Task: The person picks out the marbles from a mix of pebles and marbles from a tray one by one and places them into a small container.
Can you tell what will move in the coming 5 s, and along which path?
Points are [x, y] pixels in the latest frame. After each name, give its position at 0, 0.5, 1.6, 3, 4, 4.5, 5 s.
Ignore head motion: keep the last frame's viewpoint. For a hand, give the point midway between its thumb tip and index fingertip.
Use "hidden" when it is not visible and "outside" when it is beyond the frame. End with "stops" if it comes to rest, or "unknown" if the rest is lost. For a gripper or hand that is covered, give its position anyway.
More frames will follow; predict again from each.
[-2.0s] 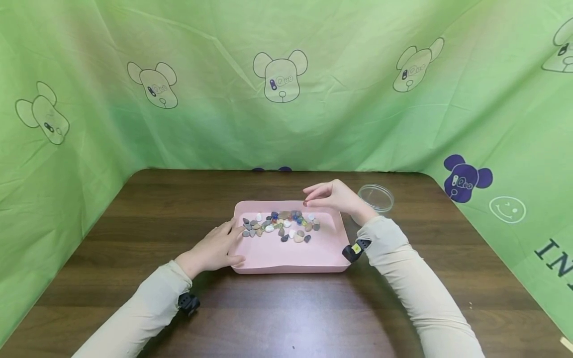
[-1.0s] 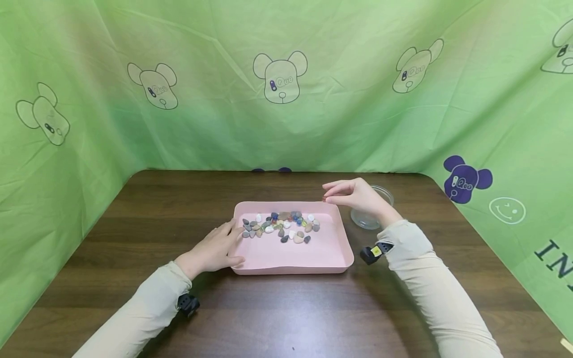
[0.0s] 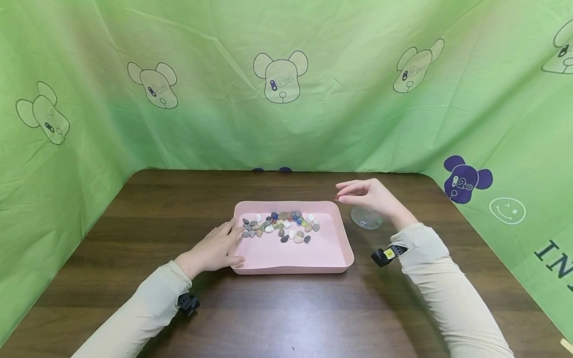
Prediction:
red marble: [337, 199] [345, 197] [367, 195] [383, 196] hidden hidden hidden
right hand: [353, 197] [362, 197] [383, 195] [398, 195] [402, 195] [383, 189] [358, 189]

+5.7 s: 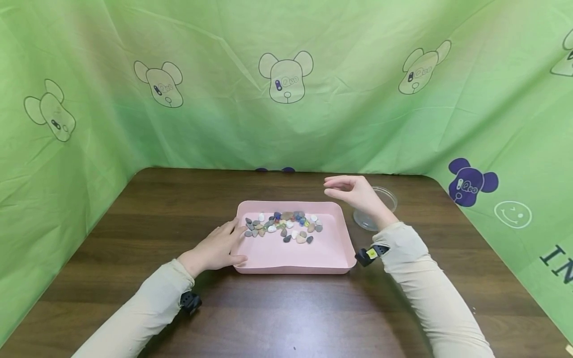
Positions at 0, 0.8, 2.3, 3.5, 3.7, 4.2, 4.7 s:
right hand: [340, 189] [325, 200] [323, 221] [320, 222] [320, 222] stops

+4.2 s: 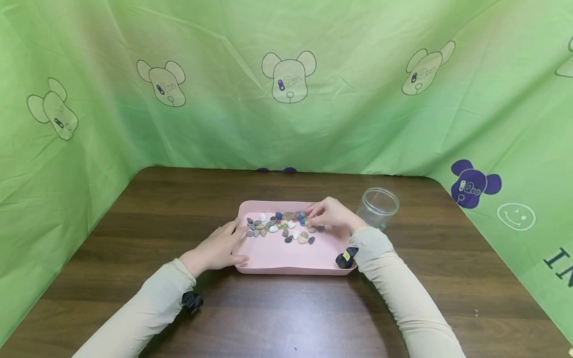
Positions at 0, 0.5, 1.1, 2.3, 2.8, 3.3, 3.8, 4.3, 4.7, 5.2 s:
yellow marble: [308, 222] [305, 218] [307, 213] [319, 207] [326, 206] [334, 206] [343, 203] [355, 201] [363, 201] [368, 201]
right hand: [322, 222] [322, 218] [324, 214] [336, 207] [342, 207] [350, 206] [359, 204] [372, 202] [380, 202] [385, 202]

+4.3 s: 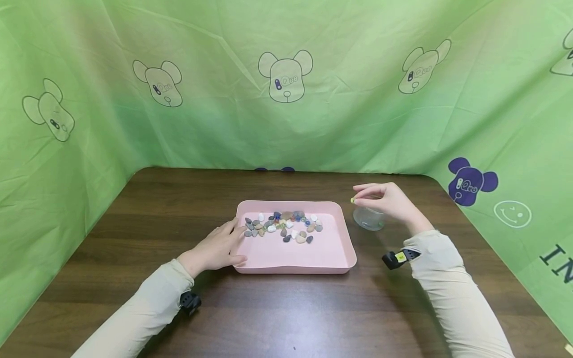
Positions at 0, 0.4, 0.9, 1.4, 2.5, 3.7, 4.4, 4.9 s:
yellow marble: [353, 200] [361, 199] [366, 199] [373, 199] [384, 198] [388, 205] hidden hidden
right hand: [369, 201] [377, 200] [382, 200] [389, 199] [401, 197] [408, 200] [389, 188] [364, 187]

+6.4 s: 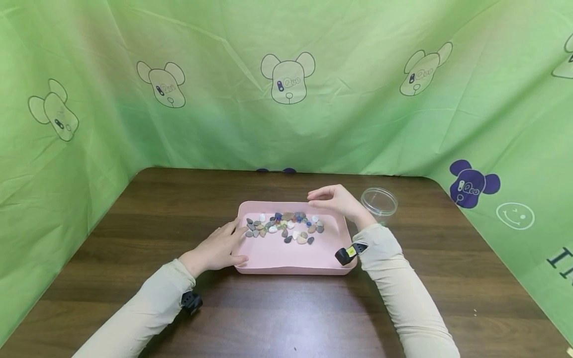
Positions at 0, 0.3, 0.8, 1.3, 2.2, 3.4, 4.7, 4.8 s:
blue-green glass marble: [304, 221] [304, 221] [304, 221] [304, 221] [304, 220] [301, 215] [309, 204] [310, 204]
right hand: [325, 201] [323, 206] [321, 212] [322, 216] [320, 220] [319, 214] [326, 203] [327, 203]

